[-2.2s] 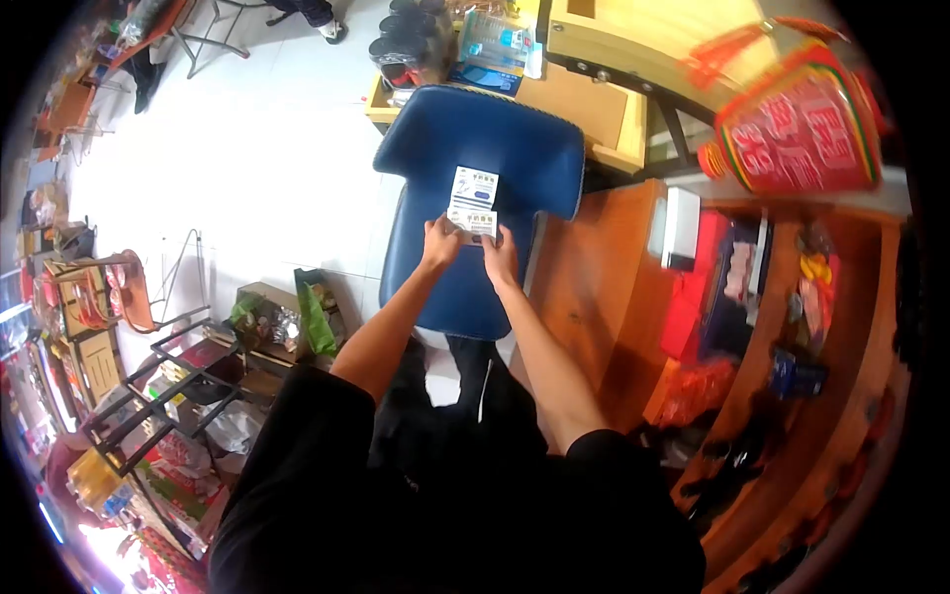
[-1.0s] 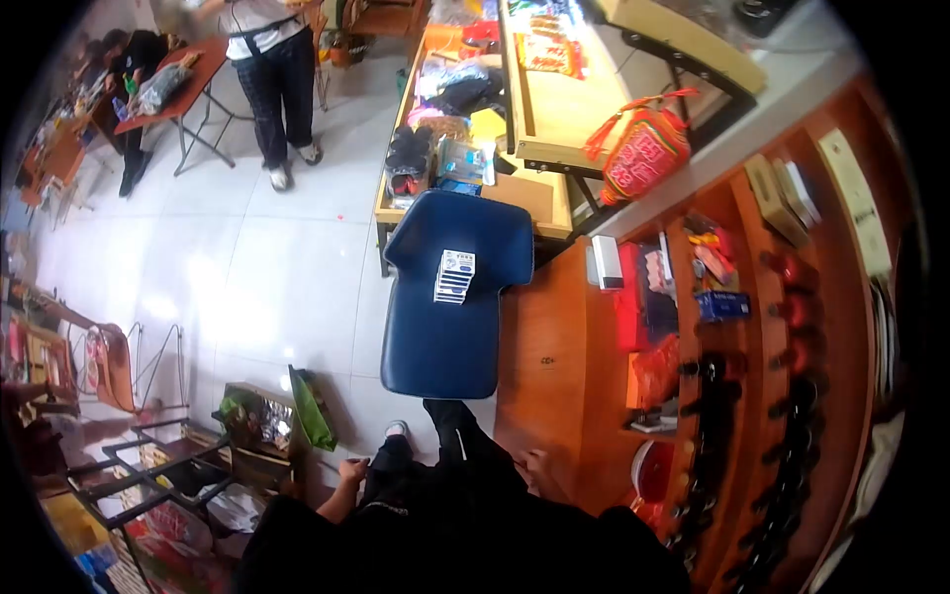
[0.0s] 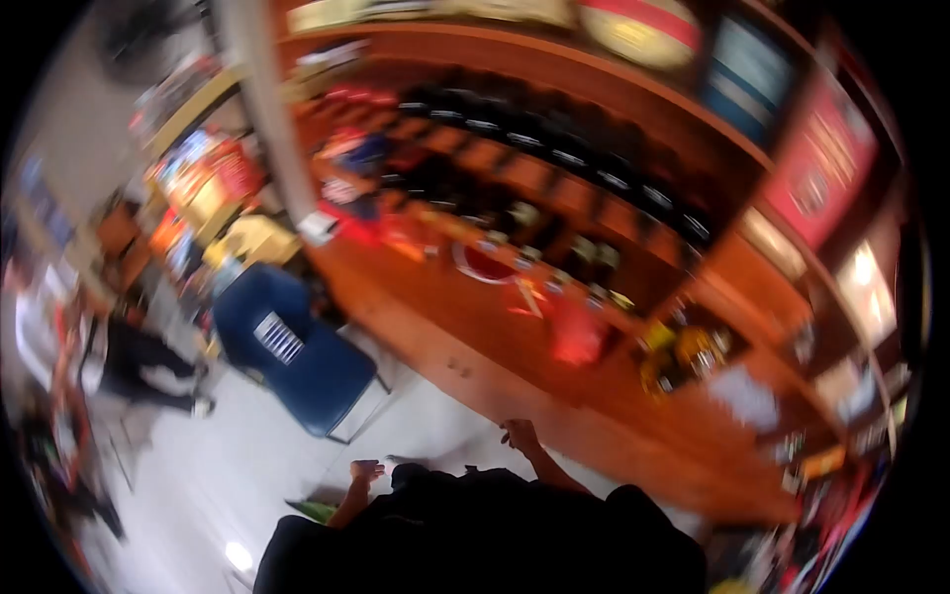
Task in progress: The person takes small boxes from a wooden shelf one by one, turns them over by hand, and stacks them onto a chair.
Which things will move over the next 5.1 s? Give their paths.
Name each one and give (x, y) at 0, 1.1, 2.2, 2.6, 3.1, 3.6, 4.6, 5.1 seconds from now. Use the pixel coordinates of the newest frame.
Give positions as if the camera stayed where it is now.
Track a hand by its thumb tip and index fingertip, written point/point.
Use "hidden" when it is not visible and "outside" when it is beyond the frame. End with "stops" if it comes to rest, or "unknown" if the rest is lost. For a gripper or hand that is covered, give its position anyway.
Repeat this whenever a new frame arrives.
small white and blue soap box: hidden hidden (885, 370) (837, 413) (631, 545) (568, 566) (475, 460) (373, 439)
left hand: (375, 458)/(379, 463) (861, 382)/(866, 374) (880, 379)/(886, 383) (834, 438)/(852, 418) (639, 553)/(621, 547) (576, 582)/(560, 582) (470, 462)/(467, 458) (368, 441)/(361, 441)
right hand: (502, 425)/(500, 432) (870, 387)/(870, 385) (890, 383)/(895, 372) (847, 418)/(852, 396) (645, 536)/(635, 533) (571, 554)/(564, 548) (487, 447)/(485, 457) (376, 432)/(377, 437)

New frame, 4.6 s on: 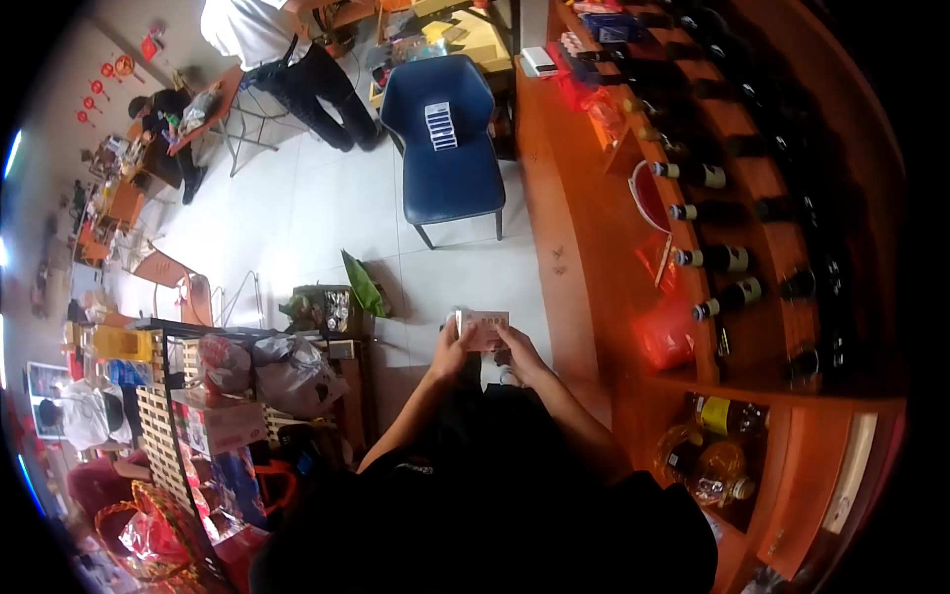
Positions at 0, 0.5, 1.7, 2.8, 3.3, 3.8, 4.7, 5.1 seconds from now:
small white and blue soap box: (482, 330) (430, 241) (430, 112) (436, 106) stops
left hand: (473, 324)/(476, 320) (422, 236)/(418, 233) (422, 115)/(412, 114) (375, 270)/(378, 275) (378, 241)/(380, 247) (448, 286)/(444, 294) (645, 583)/(638, 581) outside
right hand: (500, 328)/(491, 335) (434, 235)/(433, 241) (432, 107)/(436, 111) (511, 207)/(510, 214) (518, 250)/(522, 250) (546, 412)/(543, 415) outside unknown

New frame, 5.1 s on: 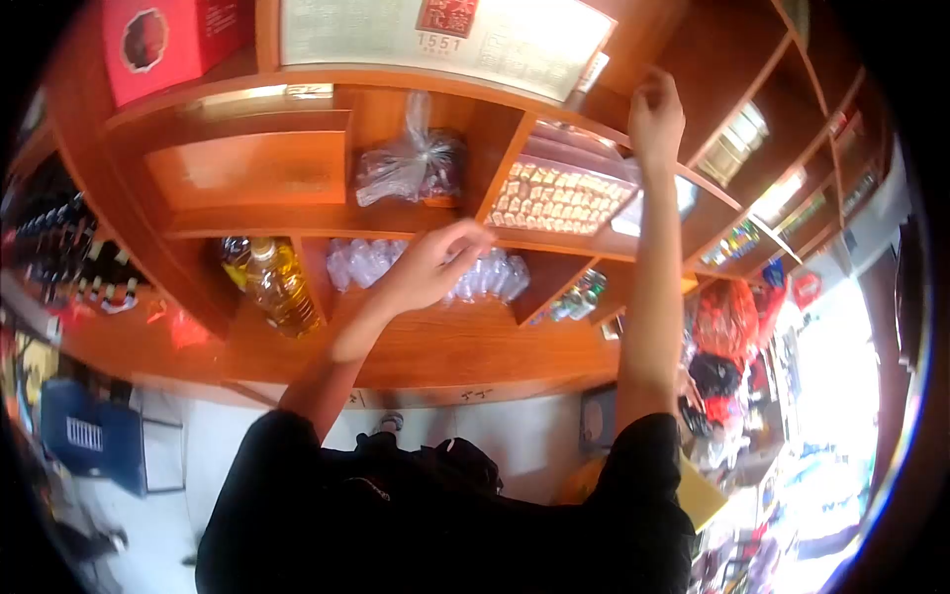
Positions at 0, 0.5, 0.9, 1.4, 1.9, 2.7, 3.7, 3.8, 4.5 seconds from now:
small white and blue soap box: (592, 71) (622, 88) (573, 283) (304, 560) (260, 582) (144, 510) (129, 541) (126, 536) (96, 479)
left hand: (481, 251)/(490, 244) (624, 169)/(623, 109) (592, 330)/(601, 279) (332, 555)/(267, 578) (271, 588)/(236, 587) (137, 521)/(145, 530) (119, 546)/(124, 549) (117, 541)/(121, 544) (93, 490)/(90, 492)
right hand: (641, 95)/(643, 79) (623, 86)/(639, 67) (592, 266)/(582, 230) (292, 537)/(282, 537) (244, 566)/(254, 580) (135, 506)/(139, 506) (116, 540)/(124, 536) (113, 535)/(122, 532) (88, 475)/(87, 467)

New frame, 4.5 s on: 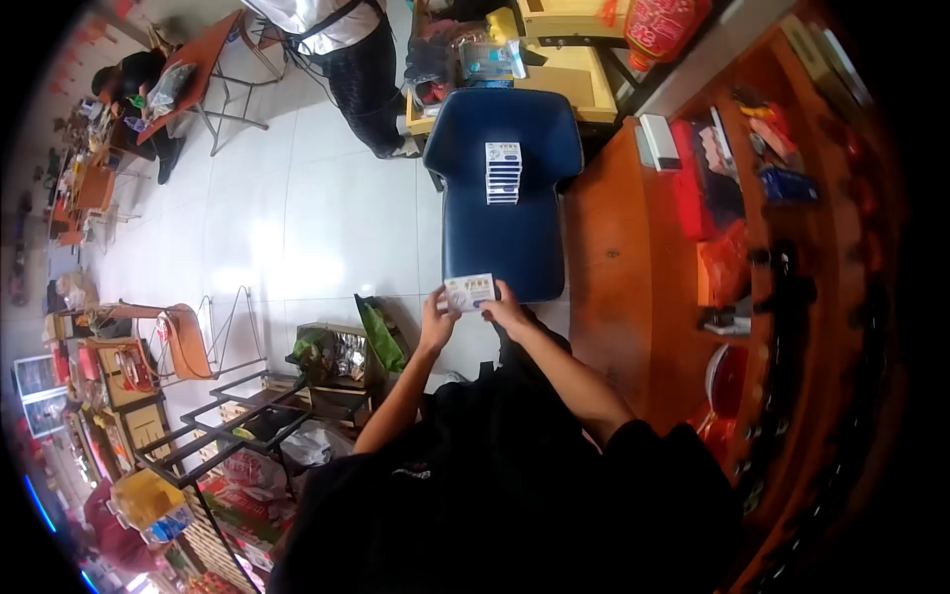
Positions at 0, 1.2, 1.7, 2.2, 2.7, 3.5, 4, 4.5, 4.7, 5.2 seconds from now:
small white and blue soap box: (471, 293) (505, 156) (505, 156) (511, 165) (501, 264) (482, 375) (563, 480) (585, 590) outside outside
left hand: (457, 313)/(444, 287) (427, 309)/(429, 315) (460, 197)/(459, 211) (499, 159)/(487, 159) (493, 253)/(498, 251) (470, 399)/(463, 379) (562, 507)/(563, 494) outside outside outside
right hand: (480, 305)/(488, 282) (554, 247)/(557, 248) (532, 156)/(536, 171) (520, 152)/(523, 155) (512, 245)/(503, 251) (494, 391)/(488, 381) (577, 503)/(575, 488) outside outside outside

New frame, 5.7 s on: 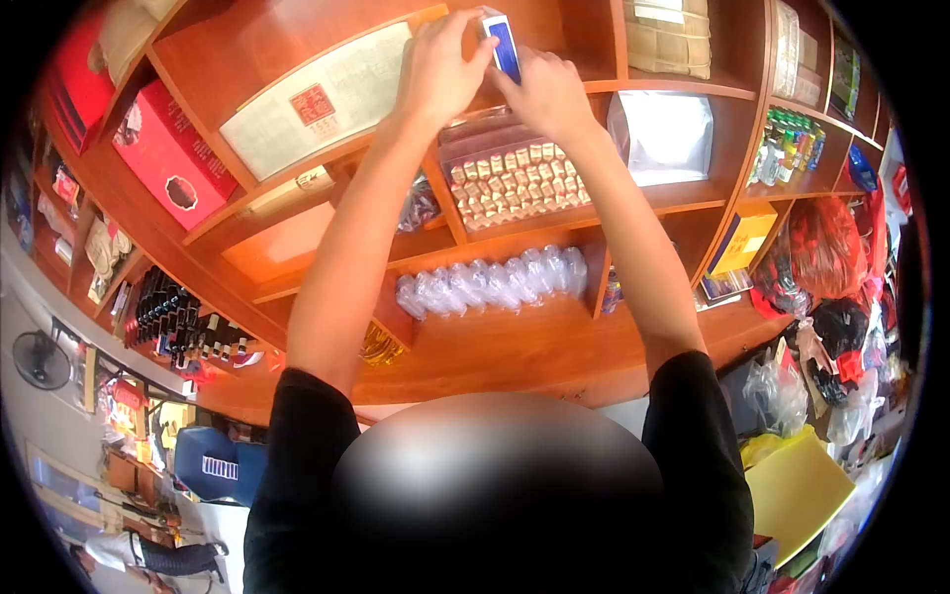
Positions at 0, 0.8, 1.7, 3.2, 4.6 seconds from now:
small white and blue soap box: (500, 46) (463, 35) hidden hidden hidden
left hand: (494, 44)/(480, 18) (465, 69)/(467, 55) (393, 517)/(392, 511) (267, 530)/(268, 527) (207, 490)/(212, 490)
right hand: (493, 75)/(514, 64) (473, 58)/(480, 52) (407, 389)/(413, 391) (295, 472)/(298, 475) (222, 456)/(225, 459)

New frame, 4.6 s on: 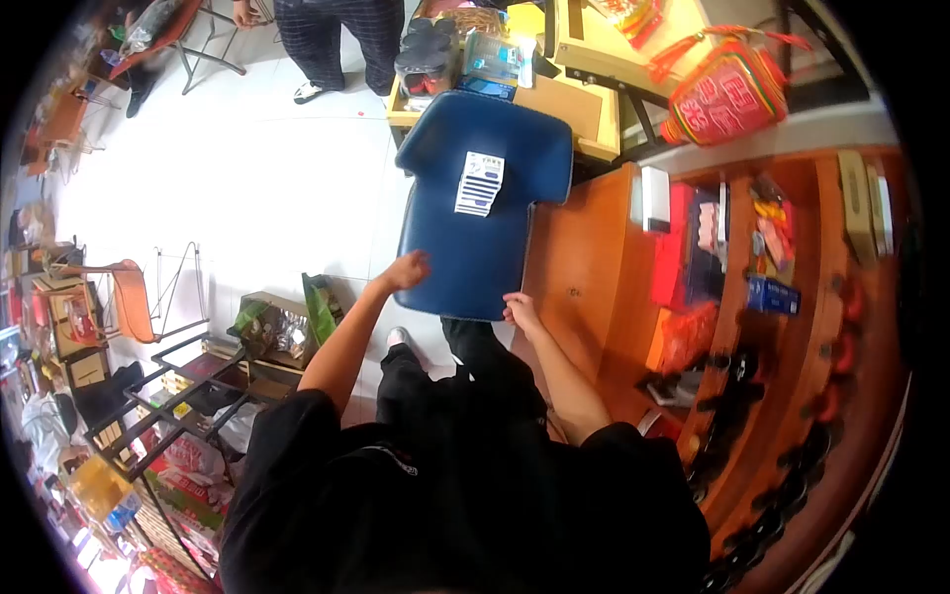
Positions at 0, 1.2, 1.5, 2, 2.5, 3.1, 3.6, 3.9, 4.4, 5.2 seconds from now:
small white and blue soap box: (484, 166) (361, 251) (250, 381) (210, 539) outside outside outside outside outside outside
left hand: (428, 270)/(429, 259) (318, 258)/(372, 229) (208, 397)/(237, 363) (182, 538)/(203, 536) (294, 585)/(330, 575) outside outside outside outside outside
right hand: (509, 301)/(503, 296) (392, 301)/(369, 270) (276, 424)/(251, 398) (251, 570)/(228, 573) outside (447, 587)/(422, 591) outside outside outside outside

